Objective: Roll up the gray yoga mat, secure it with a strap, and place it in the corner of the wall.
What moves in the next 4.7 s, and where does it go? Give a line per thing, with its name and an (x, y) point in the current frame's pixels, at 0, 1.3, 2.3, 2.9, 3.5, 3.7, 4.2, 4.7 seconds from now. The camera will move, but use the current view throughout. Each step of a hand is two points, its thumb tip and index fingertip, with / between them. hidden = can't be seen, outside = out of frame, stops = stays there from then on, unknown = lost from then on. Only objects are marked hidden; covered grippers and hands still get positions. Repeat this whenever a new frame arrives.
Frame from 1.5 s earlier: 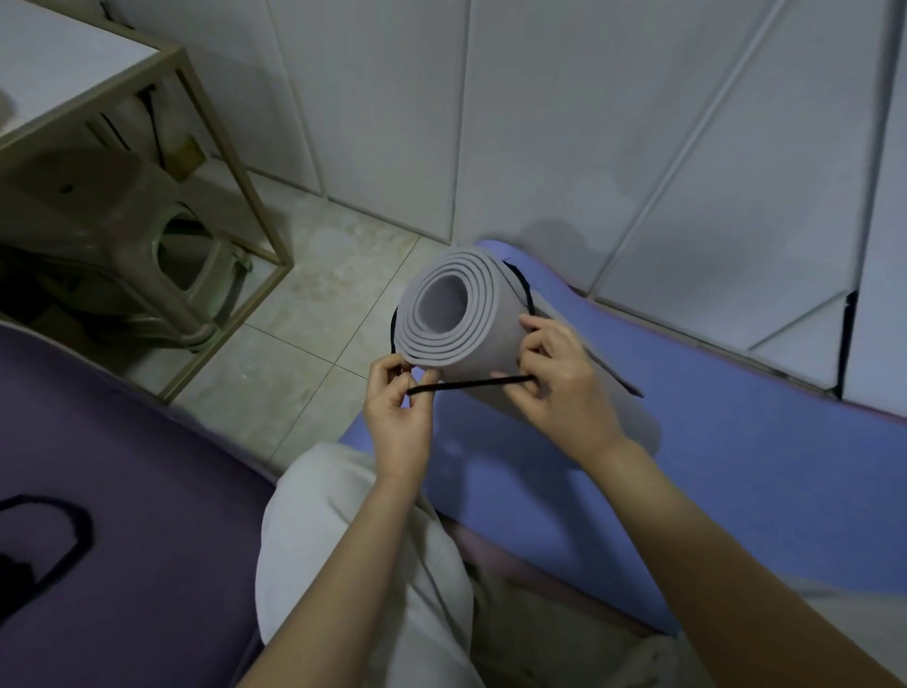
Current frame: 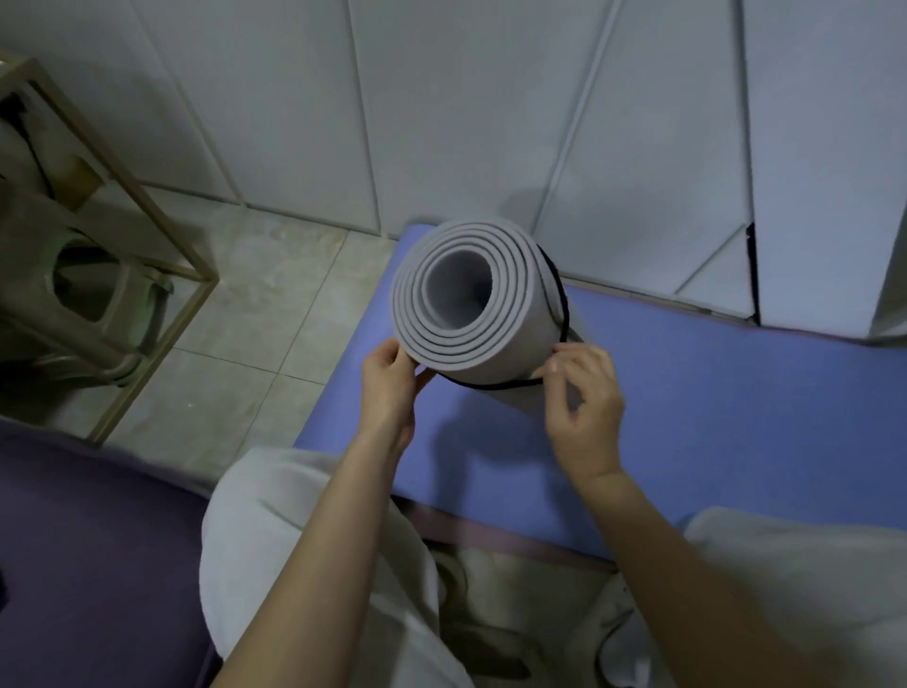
rolled gray yoga mat: (489, 323) (548, 302) (551, 339) (531, 389) (536, 391) (531, 368) (517, 359) (538, 365)
black elastic strap: (513, 384) (573, 355) (573, 377) (566, 423) (576, 429) (568, 384) (564, 393) (600, 390)
left hand: (419, 339)/(435, 347) (469, 308)/(487, 300) (514, 294)/(498, 207) (479, 335)/(522, 290) (488, 343)/(512, 294) (470, 318)/(463, 270) (464, 319)/(453, 271) (492, 329)/(477, 297)
right hand: (554, 354)/(535, 377) (645, 294)/(628, 314) (616, 308)/(612, 313) (557, 305)/(572, 336) (575, 328)/(593, 355) (591, 318)/(589, 333) (577, 350)/(573, 366) (622, 388)/(623, 386)

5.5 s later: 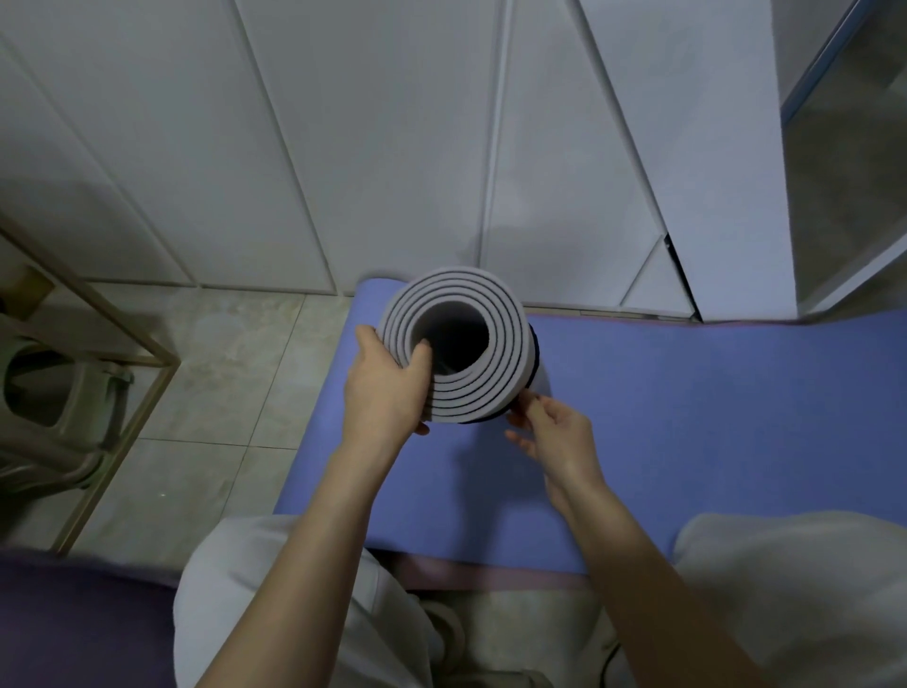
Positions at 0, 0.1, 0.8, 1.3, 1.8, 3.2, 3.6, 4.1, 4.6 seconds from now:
rolled gray yoga mat: (465, 350) (468, 352) (499, 336) (655, 345) (671, 445) (591, 422) (597, 447) (562, 418) (550, 426)
black elastic strap: (524, 389) (527, 392) (549, 392) (594, 417) (638, 428) (576, 411) (593, 424) (505, 399) (509, 410)
left hand: (425, 338)/(397, 342) (427, 336)/(399, 341) (468, 311)/(440, 316) (568, 324)/(589, 331) (612, 433)/(613, 440) (576, 378)/(566, 380) (566, 411)/(568, 424) (477, 415)/(477, 415) (492, 388)/(488, 393)
right hand: (522, 391)/(510, 400) (523, 395)/(507, 403) (553, 392)/(555, 392) (580, 359)/(641, 331) (676, 446)/(743, 458) (700, 507)/(705, 445) (704, 424)/(721, 441) (674, 441)/(712, 412) (675, 485)/(700, 451)

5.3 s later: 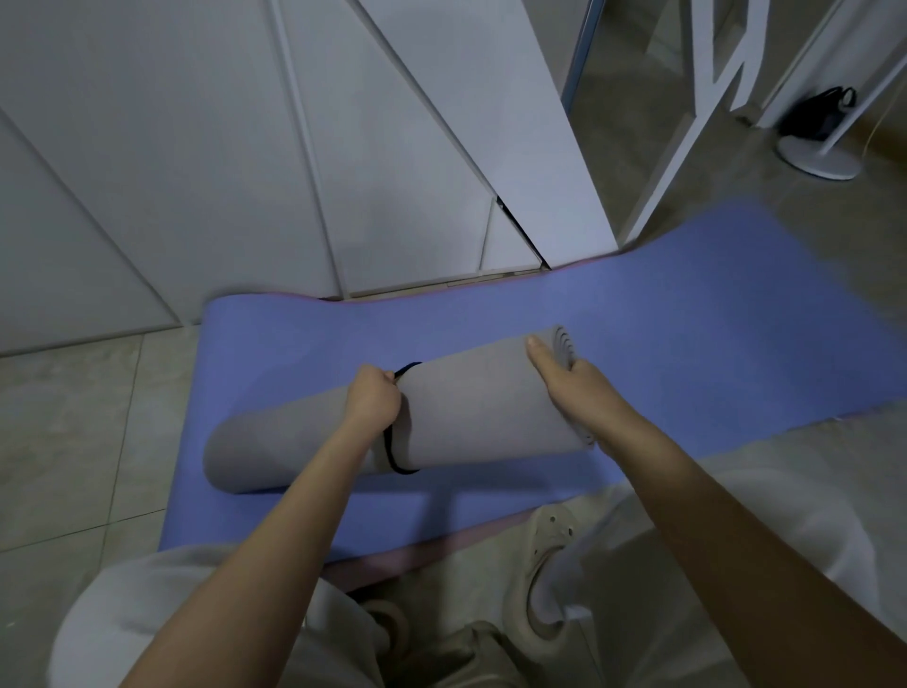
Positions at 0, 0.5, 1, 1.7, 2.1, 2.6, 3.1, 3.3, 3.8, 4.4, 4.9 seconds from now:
rolled gray yoga mat: (411, 418) (393, 413) (416, 414) (420, 410) (412, 407) (371, 384) (319, 359) (296, 338) outside outside outside
black elastic strap: (391, 418) (379, 416) (416, 413) (392, 421) (361, 427) (329, 427) (280, 440) (280, 451) (81, 425) stops
left hand: (379, 381)/(384, 387) (388, 364)/(373, 377) (299, 394)/(289, 384) (363, 401)/(358, 397) (330, 408)/(327, 412) (329, 431)/(335, 435) (273, 435)/(270, 435) (232, 403)/(229, 368) outside outside outside
right hand: (525, 338)/(545, 355) (505, 356)/(520, 344) (548, 366)/(569, 358) (526, 382)/(561, 374) (515, 383)/(545, 369) (431, 334)/(453, 300) (360, 375)/(367, 260) (305, 359)/(310, 270) (25, 356)/outside outside outside

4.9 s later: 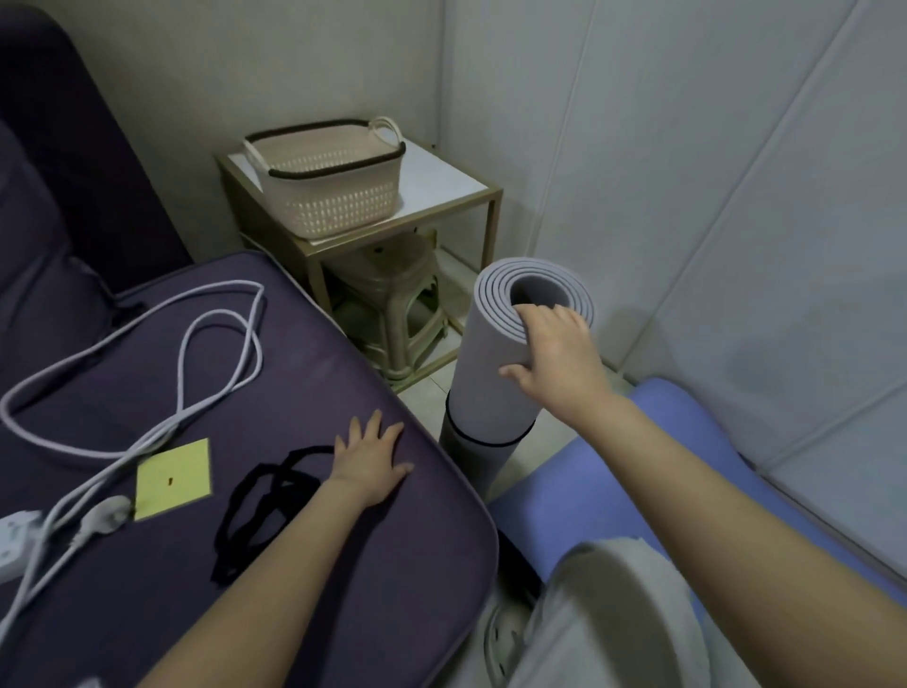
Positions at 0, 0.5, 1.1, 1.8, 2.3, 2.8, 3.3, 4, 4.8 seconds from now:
rolled gray yoga mat: (499, 372) (499, 366) (530, 299) (537, 258) (534, 249) (536, 245) (537, 201) (456, 136) (447, 142)
left hand: (412, 458)/(400, 416) (412, 451)/(395, 402) (388, 369)/(376, 348) (435, 244)/(439, 211) (437, 221)/(441, 200) (434, 210)/(447, 196) (441, 172)/(445, 166) (410, 146)/(410, 135) (414, 150)/(410, 139)
right hand: (497, 361)/(512, 297) (509, 339)/(510, 280) (546, 251)/(551, 207) (543, 208)/(554, 183) (536, 193)/(546, 170) (539, 185)/(549, 167) (537, 129)/(542, 124) (465, 93)/(466, 81) (465, 93)/(459, 83)

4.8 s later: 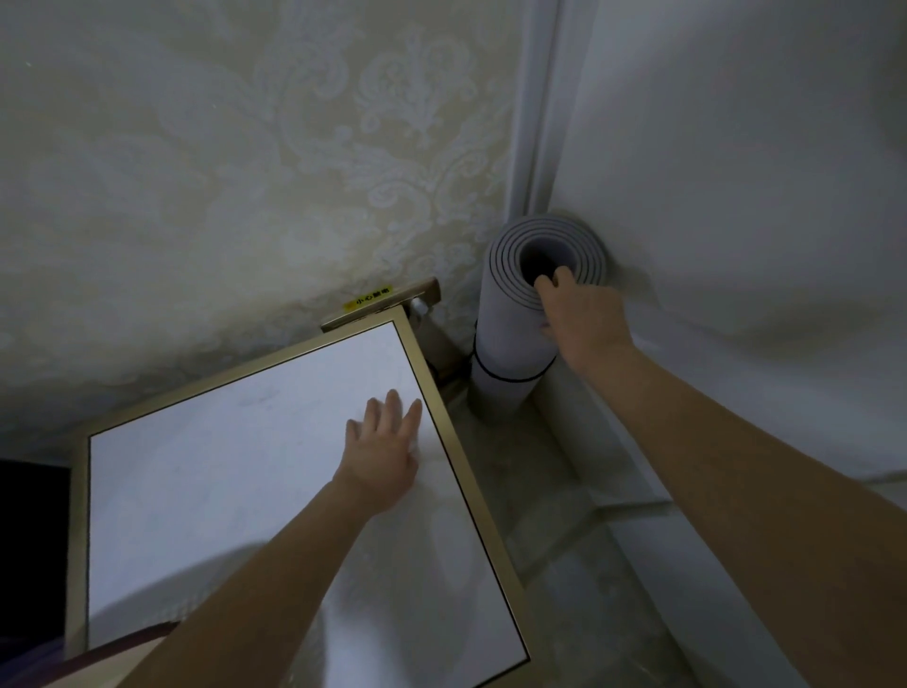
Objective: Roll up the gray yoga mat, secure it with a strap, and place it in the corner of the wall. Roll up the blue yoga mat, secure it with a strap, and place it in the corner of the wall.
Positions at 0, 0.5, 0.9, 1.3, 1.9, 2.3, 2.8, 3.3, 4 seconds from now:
rolled gray yoga mat: (519, 315) (498, 313) stops
left hand: (414, 443)/(417, 393) (412, 445)/(416, 395) (412, 502)/(416, 445) (425, 666)/(426, 589) outside outside outside outside outside
right hand: (554, 308)/(546, 274) (548, 324)/(524, 262) (504, 479)/(486, 428) outside/(508, 651) outside/(480, 652) outside outside outside outside

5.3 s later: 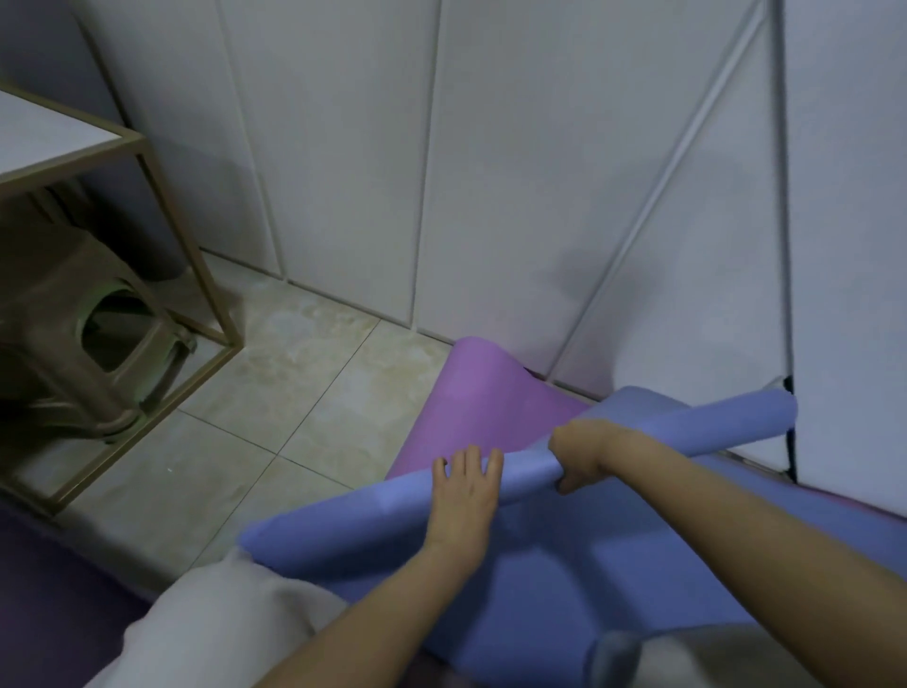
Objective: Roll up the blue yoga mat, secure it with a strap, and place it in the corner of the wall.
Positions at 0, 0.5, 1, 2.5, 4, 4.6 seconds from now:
blue yoga mat: (624, 525) (635, 566) (642, 610) (659, 635) (708, 633) (696, 640)
left hand: (471, 550)/(491, 477) (547, 583)/(535, 542) (504, 595)/(526, 544) (469, 624)/(513, 574) (561, 629)/(573, 592) (551, 625)/(558, 575)
right hand: (558, 483)/(557, 456) (622, 575)/(603, 506) (637, 605)/(638, 552) (577, 575)/(589, 559) (675, 605)/(630, 565) (657, 625)/(619, 561)

